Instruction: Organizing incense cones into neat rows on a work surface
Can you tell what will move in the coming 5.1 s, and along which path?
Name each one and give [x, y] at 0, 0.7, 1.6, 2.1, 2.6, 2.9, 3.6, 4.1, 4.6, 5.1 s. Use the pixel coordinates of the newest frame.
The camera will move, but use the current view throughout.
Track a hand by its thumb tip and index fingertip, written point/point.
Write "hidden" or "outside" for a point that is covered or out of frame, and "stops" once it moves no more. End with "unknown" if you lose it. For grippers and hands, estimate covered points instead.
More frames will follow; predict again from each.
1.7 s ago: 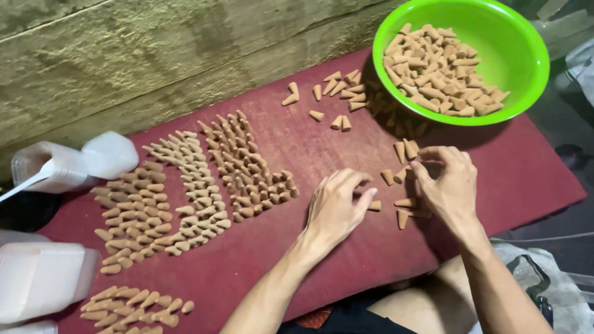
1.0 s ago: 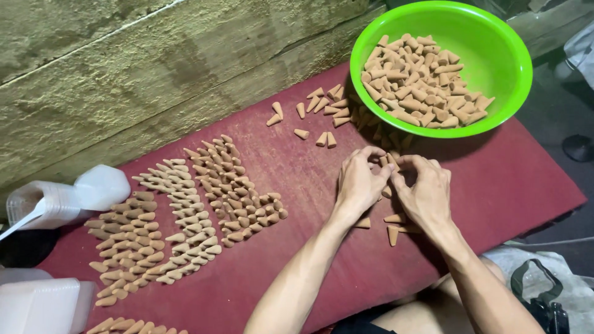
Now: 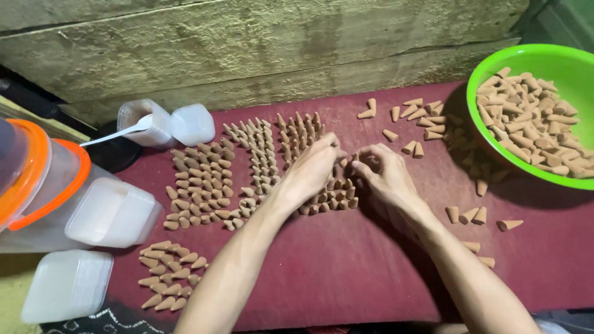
tan incense cone: [355, 159] [355, 169] [354, 174] hidden hidden hidden hidden hidden hidden hidden
tan incense cone: [408, 148] [408, 148] [408, 148] [408, 148] [409, 149] [406, 146] [334, 224] [113, 296] [107, 284] [108, 280]
tan incense cone: [482, 187] [482, 187] [482, 187] [480, 187] [478, 188] [477, 191] [356, 196] [174, 188] [164, 174] hidden
left hand: [336, 170]/[344, 162] [338, 174]/[349, 164] [334, 183]/[351, 164] [427, 182]/[430, 167] [421, 151]/[412, 151] [417, 162]/[416, 156] [340, 232]/[339, 224] [117, 297]/[103, 292] [113, 283]/[99, 280] [115, 278]/[101, 274]
right hand: [353, 166]/[354, 157] [350, 179]/[347, 170] [354, 180]/[352, 169] [453, 185]/[461, 176] [474, 194]/[485, 191] [475, 201]/[481, 190] [359, 205]/[356, 192] [176, 189]/[174, 181] [166, 178]/[159, 171] [162, 182]/[161, 176]

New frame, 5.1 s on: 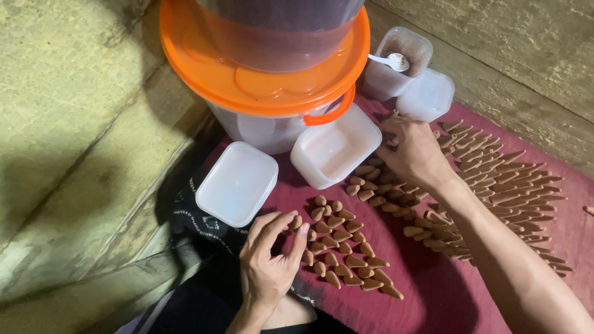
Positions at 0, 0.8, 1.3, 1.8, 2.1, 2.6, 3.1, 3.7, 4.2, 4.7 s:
tan incense cone: [296, 222] [426, 296] outside [567, 251] [555, 250] [556, 252] hidden hidden hidden hidden
tan incense cone: outside outside outside outside outside outside outside outside outside [581, 256]
left hand: [304, 224]/[294, 212] [427, 292]/[422, 282] outside outside outside outside outside outside outside outside
right hand: [372, 142]/[371, 133] [449, 306]/[450, 277] outside [571, 257]/[571, 243] [560, 254]/[550, 241] [557, 257]/[547, 245] outside outside outside [587, 265]/[587, 259]

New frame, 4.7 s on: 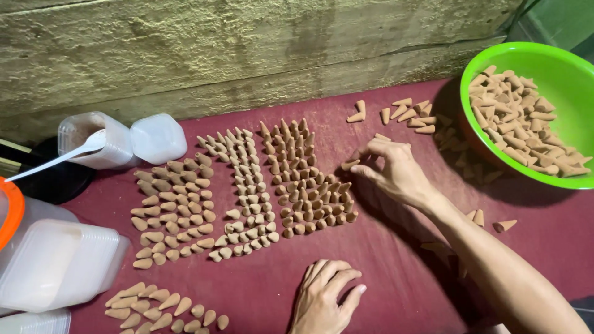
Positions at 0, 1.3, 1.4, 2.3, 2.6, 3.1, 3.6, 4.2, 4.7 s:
tan incense cone: [404, 151] [404, 151] [404, 151] [334, 227] [214, 332] outside outside outside [95, 313]
tan incense cone: [425, 130] [420, 126] [426, 135] [349, 223] [240, 317] [134, 199] [145, 190] [133, 187] hidden
left hand: [363, 285]/[359, 274] [363, 287]/[359, 276] [363, 286]/[358, 277] [329, 300]/[323, 288] outside/[202, 330] outside outside outside [101, 322]/[79, 317]
right hand: [353, 169]/[357, 162] [415, 128]/[416, 122] [421, 139]/[425, 137] [334, 236]/[343, 227] outside/[223, 333] [122, 217]/[130, 198] [137, 195]/[131, 188] [129, 195]/[118, 188] [90, 332]/[93, 313]

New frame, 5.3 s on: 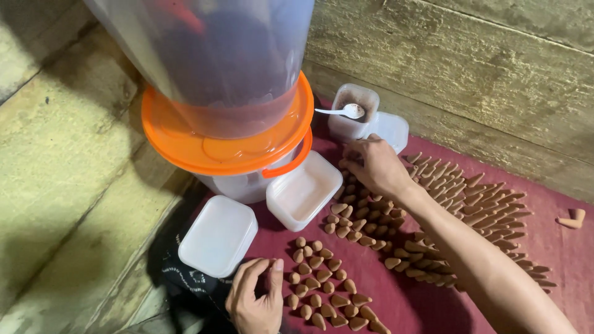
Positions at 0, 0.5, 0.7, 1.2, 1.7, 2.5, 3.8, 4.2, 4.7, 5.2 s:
tan incense cone: outside outside outside outside outside outside outside outside outside [569, 224]
left hand: [279, 261]/[273, 262] [280, 262]/[274, 260] [279, 264]/[274, 262] [364, 314]/[356, 325] outside outside outside outside outside [578, 228]/[567, 214]
right hand: [347, 163]/[343, 152] [348, 164]/[344, 153] [361, 162]/[347, 144] [481, 305]/[481, 297] outside outside outside outside outside [546, 253]/[545, 243]

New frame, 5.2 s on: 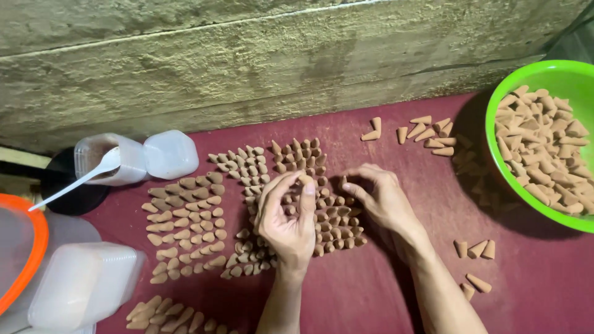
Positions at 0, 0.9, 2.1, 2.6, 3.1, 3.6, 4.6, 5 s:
tan incense cone: [305, 180] [321, 180] [336, 185] hidden hidden hidden hidden hidden
tan incense cone: [417, 131] [417, 131] [417, 131] [403, 144] [387, 158] [369, 175] [332, 173] [330, 174]
tan incense cone: [425, 135] [425, 135] [425, 135] [411, 148] [395, 162] [377, 178] [315, 180] [317, 180]
left hand: [309, 183]/[299, 173] [326, 188]/[317, 177] [335, 193]/[330, 182] [340, 194]/[335, 183] [339, 196]/[333, 184] [342, 198]/[330, 182] [322, 189]/[315, 176] [323, 189]/[315, 177]
right hand: [343, 188]/[341, 177] [344, 189]/[343, 169] [352, 187]/[348, 177] [424, 137]/[421, 127] [436, 140]/[424, 130] [369, 188]/[373, 174] [335, 174]/[332, 169] [334, 178]/[331, 172]

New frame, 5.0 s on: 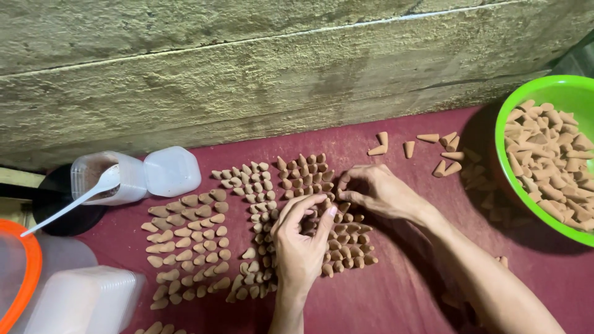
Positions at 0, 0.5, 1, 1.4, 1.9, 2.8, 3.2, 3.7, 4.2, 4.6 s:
tan incense cone: [327, 202] [343, 213] [349, 193] hidden hidden hidden hidden hidden hidden hidden
tan incense cone: [428, 138] [428, 138] [428, 138] [428, 138] [428, 138] [432, 161] [434, 173] outside outside outside
tan incense cone: [440, 169] [440, 169] [440, 169] [440, 169] [440, 169] [440, 169] [434, 178] [414, 260] outside outside
tan incense cone: [452, 169] [452, 169] [452, 169] [452, 169] hidden hidden hidden [434, 255] outside outside
left hand: [332, 210]/[324, 197] [343, 216]/[341, 204] [335, 214]/[338, 200] [339, 216]/[338, 203] [392, 227]/[392, 216] [424, 145]/[420, 141] [432, 180]/[440, 169] outside outside outside
right hand: [341, 196]/[337, 190] [346, 218]/[343, 209] [354, 196]/[348, 186] [357, 197]/[350, 183] [453, 187]/[448, 150] [449, 183]/[444, 164] [431, 186]/[438, 180] [413, 263]/[424, 258] outside outside

